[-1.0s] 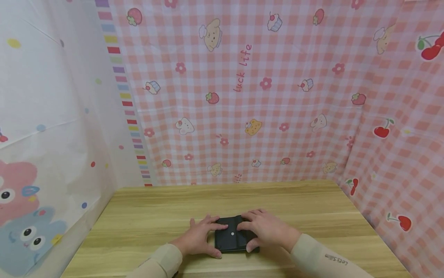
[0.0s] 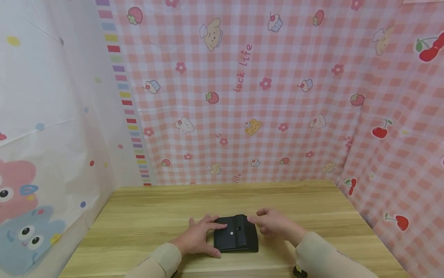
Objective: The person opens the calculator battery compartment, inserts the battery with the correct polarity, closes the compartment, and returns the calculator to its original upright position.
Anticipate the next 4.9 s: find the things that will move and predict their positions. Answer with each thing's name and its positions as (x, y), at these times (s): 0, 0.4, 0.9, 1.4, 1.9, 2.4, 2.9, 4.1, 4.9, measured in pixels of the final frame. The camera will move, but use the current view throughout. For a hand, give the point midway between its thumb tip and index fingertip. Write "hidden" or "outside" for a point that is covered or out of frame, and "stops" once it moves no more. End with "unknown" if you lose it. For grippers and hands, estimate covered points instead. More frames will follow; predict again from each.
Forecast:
right hand: (250, 212) (249, 217) (245, 221) (244, 221) (244, 221) (244, 219) (246, 215) (256, 210) (245, 226)

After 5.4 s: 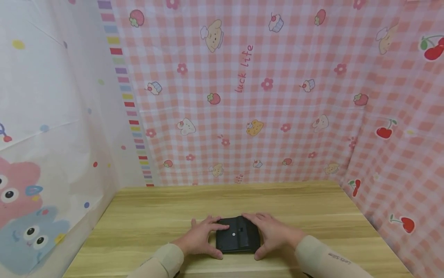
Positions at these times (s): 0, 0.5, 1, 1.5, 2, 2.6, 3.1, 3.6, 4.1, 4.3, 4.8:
black desktop calculator: (238, 236) (238, 236) (238, 235) (238, 231) (237, 221) (237, 213) (235, 212) (236, 213) (234, 211) stops
left hand: (225, 236) (226, 236) (225, 235) (224, 231) (221, 222) (219, 218) (217, 213) (217, 211) (216, 207) stops
right hand: (246, 230) (245, 229) (245, 229) (246, 226) (247, 217) (248, 210) (247, 209) (247, 210) (246, 208) stops

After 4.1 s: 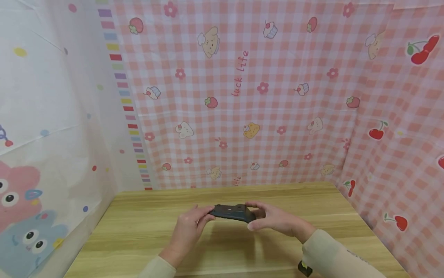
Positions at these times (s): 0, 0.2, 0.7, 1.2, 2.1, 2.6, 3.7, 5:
black desktop calculator: (232, 212) (232, 212) (231, 211) (229, 207) (228, 208) (230, 209) (239, 218) (242, 224)
left hand: (214, 209) (215, 209) (215, 209) (209, 205) (207, 205) (208, 207) (222, 228) (228, 226)
right hand: (244, 209) (244, 209) (246, 207) (246, 205) (249, 203) (250, 201) stops

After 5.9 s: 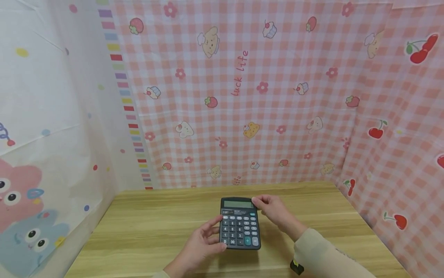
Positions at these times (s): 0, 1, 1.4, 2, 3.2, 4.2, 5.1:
black desktop calculator: (239, 223) (236, 221) (237, 222) (236, 220) (231, 193) (231, 198) (231, 201)
left hand: (223, 226) (221, 225) (222, 226) (221, 223) (218, 195) (220, 200) (219, 205)
right hand: (250, 198) (250, 218) (250, 224) (250, 221) (244, 193) (242, 200) (240, 204)

